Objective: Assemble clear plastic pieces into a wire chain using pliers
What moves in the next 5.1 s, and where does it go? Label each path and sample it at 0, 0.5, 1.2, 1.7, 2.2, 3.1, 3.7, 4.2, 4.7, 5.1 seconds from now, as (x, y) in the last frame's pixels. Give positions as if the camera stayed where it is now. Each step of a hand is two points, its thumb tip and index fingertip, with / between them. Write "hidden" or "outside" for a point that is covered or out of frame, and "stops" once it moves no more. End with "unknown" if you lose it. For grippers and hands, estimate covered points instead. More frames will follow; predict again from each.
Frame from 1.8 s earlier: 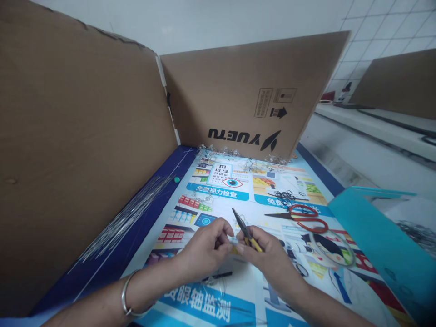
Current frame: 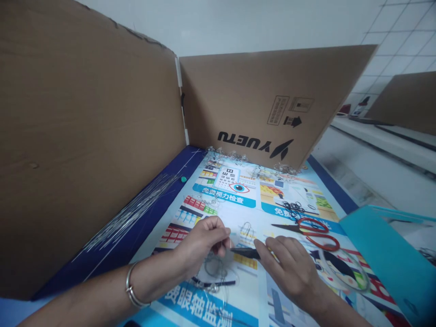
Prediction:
yellow-handled needle-nose pliers: (256, 254) (256, 253) (255, 255) (255, 257) (255, 252) (255, 260) (252, 259) (248, 259) stops
left hand: (232, 229)/(224, 237) (232, 229)/(223, 237) (235, 231)/(225, 239) (231, 237)/(228, 245) (229, 236)/(230, 244) (229, 240)/(231, 252) (228, 236)/(226, 239) (231, 238)/(230, 241) stops
right hand: (268, 254)/(256, 245) (268, 253)/(256, 244) (263, 256)/(254, 247) (256, 261)/(252, 253) (257, 256)/(254, 250) (255, 265)/(254, 259) (263, 260)/(253, 249) (266, 266)/(251, 252) stops

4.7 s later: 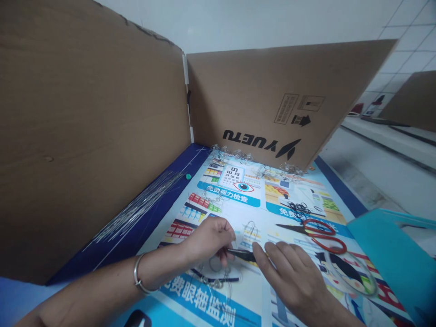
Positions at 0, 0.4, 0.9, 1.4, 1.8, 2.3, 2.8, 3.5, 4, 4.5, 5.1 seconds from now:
wire chain with clear plastic pieces: (222, 266) (223, 267) (222, 267) (223, 266) (223, 268) (224, 275) (223, 274) (224, 266) (220, 264) stops
left hand: (235, 238)/(235, 241) (236, 238)/(234, 241) (236, 239)/(235, 241) (237, 233)/(233, 239) (234, 233)/(234, 241) (232, 242)/(234, 246) (229, 245)/(231, 247) (234, 236)/(237, 244) (232, 236)/(235, 237) (222, 246)/(222, 246) (216, 243)/(218, 250)
right hand: (272, 263)/(255, 250) (270, 263)/(254, 249) (270, 262)/(254, 250) (266, 262)/(253, 249) (257, 264)/(253, 253) (255, 270)/(252, 261) (249, 272)/(244, 257) (252, 263)/(249, 254) (253, 265)/(250, 257) (250, 264)/(250, 260) (247, 265)/(246, 259)

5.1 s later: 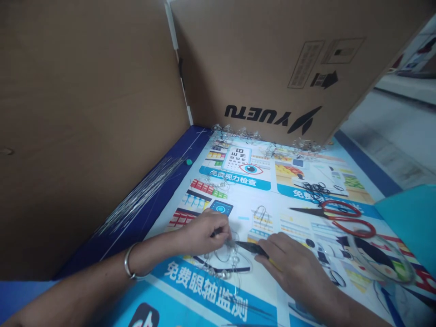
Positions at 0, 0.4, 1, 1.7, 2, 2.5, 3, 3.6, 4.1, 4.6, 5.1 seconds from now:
yellow-handled needle-nose pliers: (260, 250) (259, 249) (256, 247) (255, 247) (255, 247) (254, 248) (257, 245) (255, 245) (254, 251) (245, 248) (245, 244)
left hand: (223, 233)/(225, 241) (229, 232)/(228, 238) (231, 230)/(228, 238) (230, 226)/(226, 236) (229, 226)/(226, 236) (228, 226)/(224, 236) (227, 231)/(230, 236) (231, 236)/(231, 240) (228, 232)/(226, 239) stops
right hand: (258, 255)/(257, 247) (259, 255)/(257, 248) (259, 250)/(257, 243) (263, 250)/(257, 241) (266, 249)/(256, 240) (259, 251)/(257, 244) (256, 250)/(257, 247) (254, 249)/(258, 248) (260, 253)/(254, 243) (261, 249)/(252, 249) (257, 248)/(250, 246)

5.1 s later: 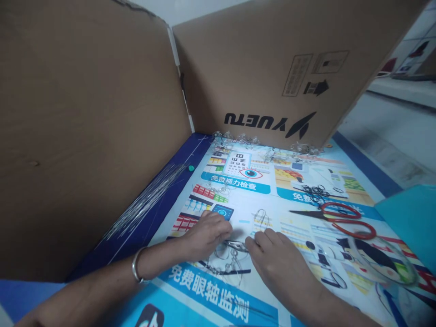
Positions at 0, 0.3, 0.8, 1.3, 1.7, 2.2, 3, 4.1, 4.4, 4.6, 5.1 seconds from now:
left hand: (230, 234)/(225, 240) (230, 233)/(225, 240) (229, 231)/(224, 239) (225, 232)/(222, 240) (223, 233)/(223, 239) (221, 231)/(222, 236) (216, 238)/(216, 245) (217, 245)/(220, 250) (215, 254)/(220, 257) (216, 261)/(222, 260) (217, 260)/(221, 260)
right hand: (257, 250)/(251, 248) (257, 247)/(252, 249) (256, 247)/(251, 249) (258, 251)/(249, 246) (256, 249)/(248, 245) (255, 249)/(248, 244) (254, 250)/(246, 245) (252, 242)/(250, 248) (249, 244)/(247, 247) (248, 247)/(245, 247) (251, 251)/(248, 250)

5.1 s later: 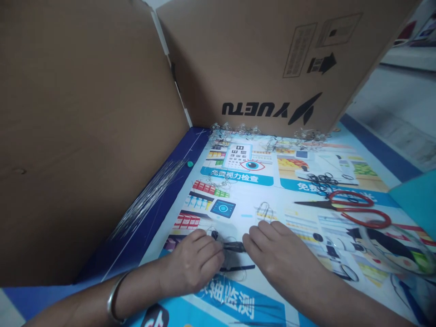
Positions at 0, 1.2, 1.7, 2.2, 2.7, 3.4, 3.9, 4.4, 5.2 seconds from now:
yellow-handled needle-nose pliers: (243, 247) (239, 251) (240, 251) (241, 251) (240, 251) (243, 250) (240, 251) (255, 262) (260, 259)
wire chain with clear plastic pieces: (225, 258) (225, 258) (224, 259) (224, 259) (224, 259) (225, 258) (226, 259) (229, 264) (239, 266)
left hand: (218, 258)/(223, 258) (217, 260)/(222, 258) (216, 261)/(222, 259) (216, 260)/(221, 259) (217, 261)/(222, 259) (216, 265)/(222, 262) (218, 263)/(223, 260) (221, 241)/(220, 249) (232, 241)/(228, 250)
right hand: (254, 246)/(250, 247) (253, 260)/(247, 256) (251, 260)/(247, 256) (252, 259)/(249, 258) (254, 257)/(248, 255) (256, 255)/(250, 253) (252, 256)/(247, 255) (265, 262)/(266, 263) (267, 261)/(269, 265)

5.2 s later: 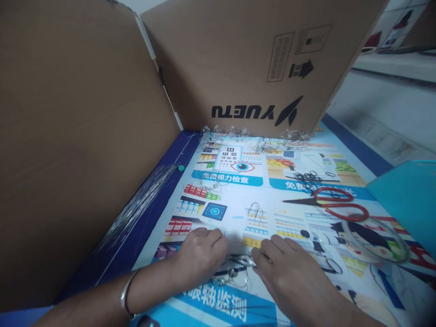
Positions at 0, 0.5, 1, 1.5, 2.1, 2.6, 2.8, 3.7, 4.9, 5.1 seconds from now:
yellow-handled needle-nose pliers: (251, 261) (256, 260) (254, 249) (254, 246) (256, 246) (257, 246) (255, 249) (255, 248) (250, 250) (250, 250)
wire chain with clear plastic pieces: (230, 269) (231, 268) (232, 261) (231, 257) (223, 256) (220, 259) (220, 262) (227, 263) (231, 268) (232, 267)
left hand: (223, 244)/(220, 254) (219, 246)/(216, 257) (221, 240)/(225, 249) (217, 238)/(221, 245) (218, 235)/(220, 239) (215, 234)/(214, 238) (215, 237)/(213, 243) (216, 239)/(214, 247) (212, 246)/(218, 251) (217, 244)/(218, 249)
right hand: (258, 261)/(260, 265) (265, 261)/(265, 264) (262, 254)/(263, 255) (258, 250)/(261, 250) (258, 249)/(258, 248) (257, 251)/(260, 251) (255, 253)/(258, 252) (256, 253)/(261, 252) (259, 250)/(259, 256) (258, 251)/(258, 255)

